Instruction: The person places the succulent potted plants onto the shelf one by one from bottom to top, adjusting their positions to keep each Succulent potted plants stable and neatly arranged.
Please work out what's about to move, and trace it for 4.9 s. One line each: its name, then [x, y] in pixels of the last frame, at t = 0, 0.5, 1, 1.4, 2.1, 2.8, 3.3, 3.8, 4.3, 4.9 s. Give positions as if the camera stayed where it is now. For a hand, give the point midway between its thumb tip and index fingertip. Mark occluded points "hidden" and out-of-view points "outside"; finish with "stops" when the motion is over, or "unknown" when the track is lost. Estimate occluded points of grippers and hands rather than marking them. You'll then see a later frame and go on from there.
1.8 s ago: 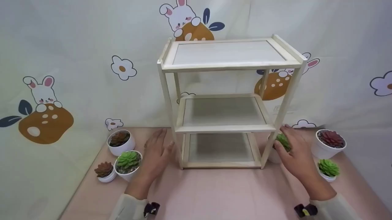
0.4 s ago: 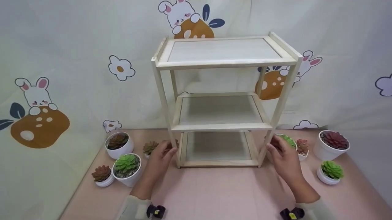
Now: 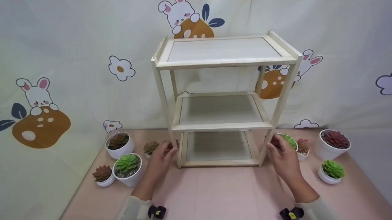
right hand: [266, 140] [267, 140] [284, 145] [311, 150] [339, 160] [330, 169] [328, 172] stops

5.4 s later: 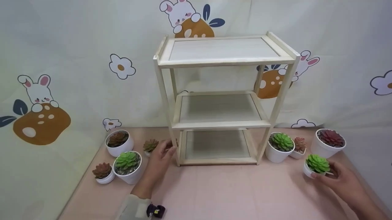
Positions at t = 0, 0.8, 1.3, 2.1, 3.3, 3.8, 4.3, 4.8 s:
small green succulent in short white pot: [317, 166] [294, 163] [276, 161] [248, 159] [213, 156] [202, 156] [196, 155] [193, 157]
right hand: [313, 169] [291, 166] [274, 164] [246, 162] [213, 158] [202, 158] [196, 157] [193, 159]

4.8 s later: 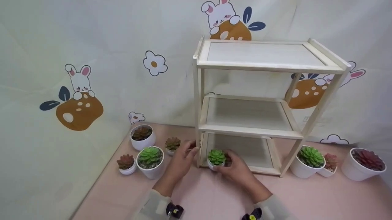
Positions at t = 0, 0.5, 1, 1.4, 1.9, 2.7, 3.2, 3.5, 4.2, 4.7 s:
small green succulent in short white pot: [216, 160] [215, 160] [214, 158] [214, 155] [213, 154] stops
right hand: [214, 162] [213, 164] [214, 163] [214, 160] [214, 160] [215, 161] [216, 161] [216, 161] [216, 160] [224, 162]

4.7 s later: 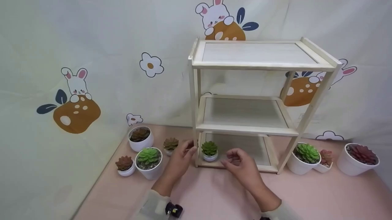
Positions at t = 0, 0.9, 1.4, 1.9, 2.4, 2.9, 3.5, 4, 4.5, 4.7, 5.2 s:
right hand: [221, 160] [250, 161] [271, 158] [286, 156] [297, 153] [306, 153] [310, 154] [309, 156] [307, 158] [305, 159] [299, 161]

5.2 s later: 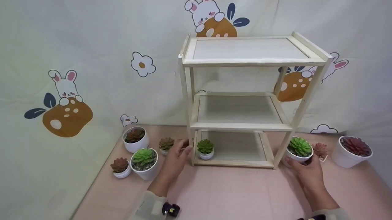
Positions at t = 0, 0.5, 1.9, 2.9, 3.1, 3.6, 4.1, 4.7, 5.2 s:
green succulent in tall white pot: [298, 152] [298, 152] [300, 155] [301, 162] [300, 164] [291, 164] [279, 163] [264, 159] [252, 156]
right hand: [295, 155] [295, 155] [297, 159] [297, 166] [297, 168] [288, 169] [277, 166] [263, 164] [251, 160]

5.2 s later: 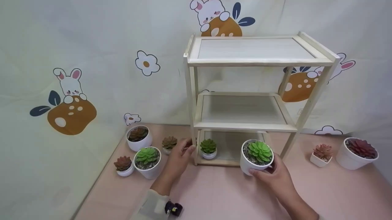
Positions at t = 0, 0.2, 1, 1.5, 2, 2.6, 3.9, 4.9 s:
green succulent in tall white pot: [256, 157] [251, 156] [237, 155] [235, 156] [232, 155] [232, 153] [231, 149] [229, 146]
right hand: [255, 161] [249, 161] [235, 160] [233, 160] [232, 159] stops

